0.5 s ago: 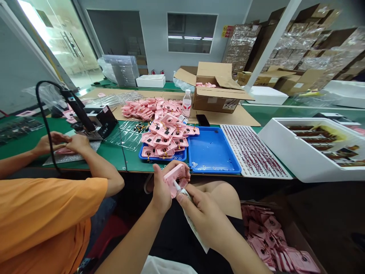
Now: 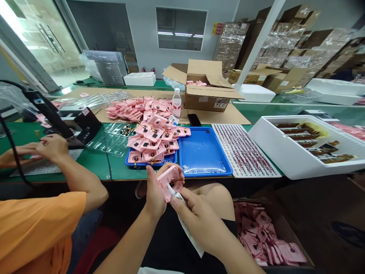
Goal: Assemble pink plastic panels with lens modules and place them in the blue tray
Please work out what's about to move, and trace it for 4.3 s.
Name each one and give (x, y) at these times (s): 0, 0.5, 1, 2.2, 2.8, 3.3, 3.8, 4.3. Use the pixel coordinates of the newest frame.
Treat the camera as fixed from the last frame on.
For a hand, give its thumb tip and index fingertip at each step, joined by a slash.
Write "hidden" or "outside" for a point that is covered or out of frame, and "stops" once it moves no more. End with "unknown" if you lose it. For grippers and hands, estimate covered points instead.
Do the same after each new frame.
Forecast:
white glue tube: (186, 218) (217, 147) (204, 125) (210, 160) (206, 116) (215, 119) (220, 120) (222, 122)
pink panel with lens module: (169, 182) (182, 170) (183, 155) (179, 195) (172, 164) (181, 158) (182, 156) (196, 152)
left hand: (148, 162)/(180, 172) (166, 151)/(186, 153) (172, 139)/(186, 142) (180, 180)/(180, 172) (178, 156)/(173, 150) (187, 151)/(178, 147) (189, 149)/(179, 145) (199, 150)/(195, 152)
right hand: (172, 197)/(173, 208) (205, 152)/(209, 156) (202, 129)/(205, 128) (194, 157)/(203, 158) (203, 120)/(206, 119) (211, 122)/(213, 122) (215, 121)/(218, 121) (200, 151)/(199, 155)

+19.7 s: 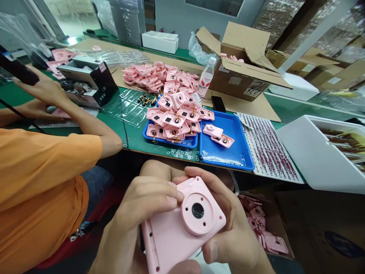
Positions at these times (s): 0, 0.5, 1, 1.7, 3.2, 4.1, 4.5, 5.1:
pink panel with lens module: (182, 224) (182, 215) (181, 207) (177, 212) (204, 223) (203, 231) (203, 230) (167, 198)
left hand: (190, 252)/(174, 203) (172, 221)/(194, 205) (172, 220)/(192, 204) (171, 221)/(175, 199) unknown
right hand: outside/(192, 170) (191, 264)/(190, 172) (181, 252)/(189, 171) (183, 254)/(189, 170) (235, 262)/(215, 173) outside/(207, 176) outside/(207, 176) (174, 238)/(183, 167)

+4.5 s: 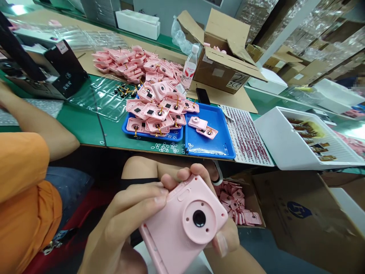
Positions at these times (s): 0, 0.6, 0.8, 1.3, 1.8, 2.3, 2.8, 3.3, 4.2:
pink panel with lens module: (184, 226) (146, 198) (124, 191) (95, 159) (92, 141) (93, 140) (90, 140) (94, 143) (72, 170)
left hand: outside/(157, 202) (166, 224)/(157, 192) (128, 218)/(121, 184) (98, 174)/(80, 157) (95, 149)/(96, 131) (94, 145)/(98, 131) (92, 146)/(95, 131) (93, 150)/(96, 135) (100, 177)/(55, 151)
right hand: outside/(189, 170) (154, 240)/(163, 163) (129, 216)/(138, 156) (106, 169)/(112, 131) (95, 144)/(105, 120) (92, 140)/(104, 117) (92, 140)/(102, 119) (97, 143)/(107, 123) (90, 174)/(81, 117)

